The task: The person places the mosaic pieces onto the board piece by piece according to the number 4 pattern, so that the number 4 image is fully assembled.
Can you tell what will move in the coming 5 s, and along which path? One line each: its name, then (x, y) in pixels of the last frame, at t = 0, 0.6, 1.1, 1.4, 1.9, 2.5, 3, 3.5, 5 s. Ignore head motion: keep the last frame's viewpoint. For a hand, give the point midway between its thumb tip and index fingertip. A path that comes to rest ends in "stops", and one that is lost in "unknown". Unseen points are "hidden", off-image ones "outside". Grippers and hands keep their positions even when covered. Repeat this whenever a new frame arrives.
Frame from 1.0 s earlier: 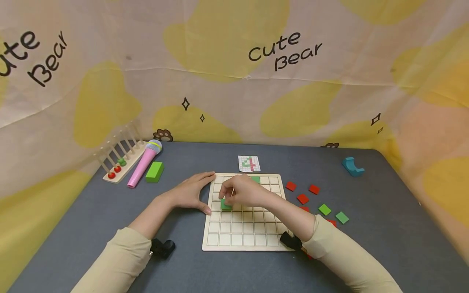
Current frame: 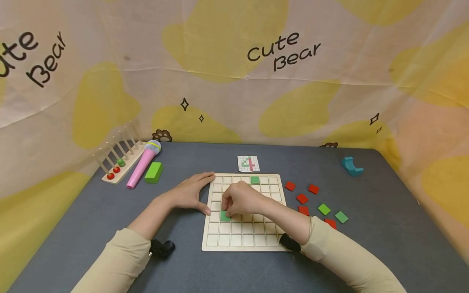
lime green square tile: (324, 209) (324, 209) (324, 209) (324, 209) (324, 209) (324, 209) (324, 209) (322, 208) (266, 196)
right hand: (223, 215) (224, 215) (242, 192) (269, 184) (308, 192) (320, 204) (324, 209) (324, 210) (263, 194)

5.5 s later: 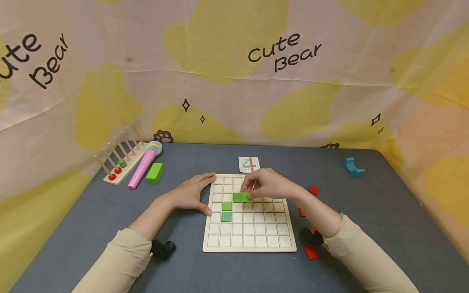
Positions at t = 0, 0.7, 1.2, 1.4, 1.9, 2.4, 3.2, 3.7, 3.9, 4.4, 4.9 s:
lime green square tile: (247, 198) (237, 213) (237, 216) stops
right hand: (243, 196) (234, 210) (234, 214) (234, 214) (234, 215) (242, 198) (305, 191) (332, 206) (337, 211) (342, 218) (341, 217)

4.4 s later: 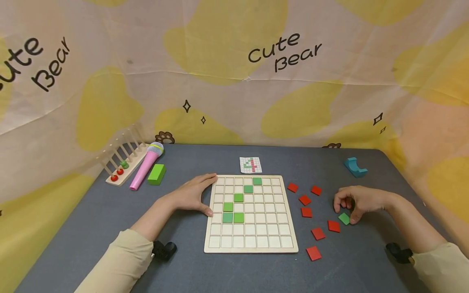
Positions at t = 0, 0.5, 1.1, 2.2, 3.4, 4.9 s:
green square tile: (344, 219) (342, 216) (334, 209) (274, 206) (250, 214) (250, 218)
right hand: (344, 219) (343, 217) (334, 209) (270, 205) (247, 213) (256, 193)

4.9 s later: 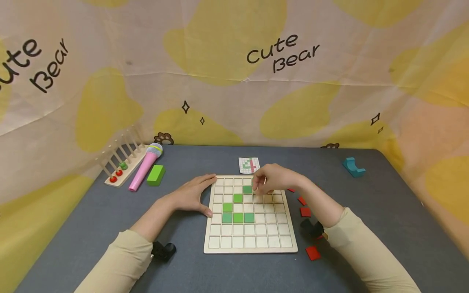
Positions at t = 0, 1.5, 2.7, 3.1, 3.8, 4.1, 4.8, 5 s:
red square tile: (315, 190) (315, 190) (314, 189) (313, 185) (283, 177) (268, 175) (258, 184) (258, 187)
right hand: (255, 193) (314, 189) (313, 191) (312, 185) (280, 178) (264, 175) (256, 182) (256, 184)

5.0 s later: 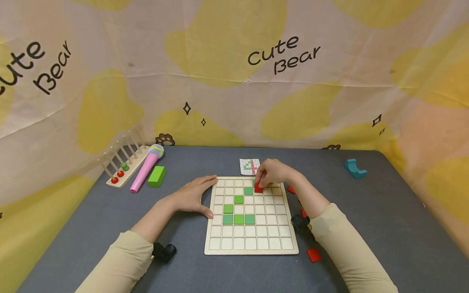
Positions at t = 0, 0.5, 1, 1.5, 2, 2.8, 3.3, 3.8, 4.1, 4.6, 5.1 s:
red square tile: (292, 190) (292, 190) (292, 190) (292, 190) (292, 190) (292, 190) (292, 190) (294, 188) (294, 186) (287, 180) (272, 183)
right hand: (256, 185) (256, 188) (255, 188) (269, 181) (290, 183) (292, 188) (292, 190) (294, 189) (294, 185) (284, 180) (269, 183)

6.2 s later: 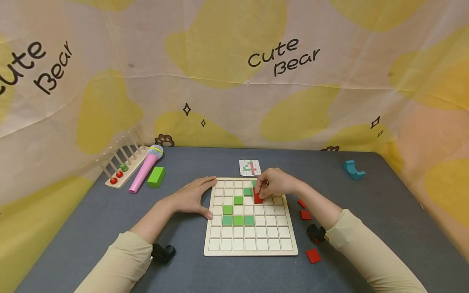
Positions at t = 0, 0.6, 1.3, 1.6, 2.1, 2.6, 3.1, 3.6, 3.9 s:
right hand: (256, 197) (256, 198) (262, 191) (273, 188) (287, 192) (299, 198) (302, 202) stops

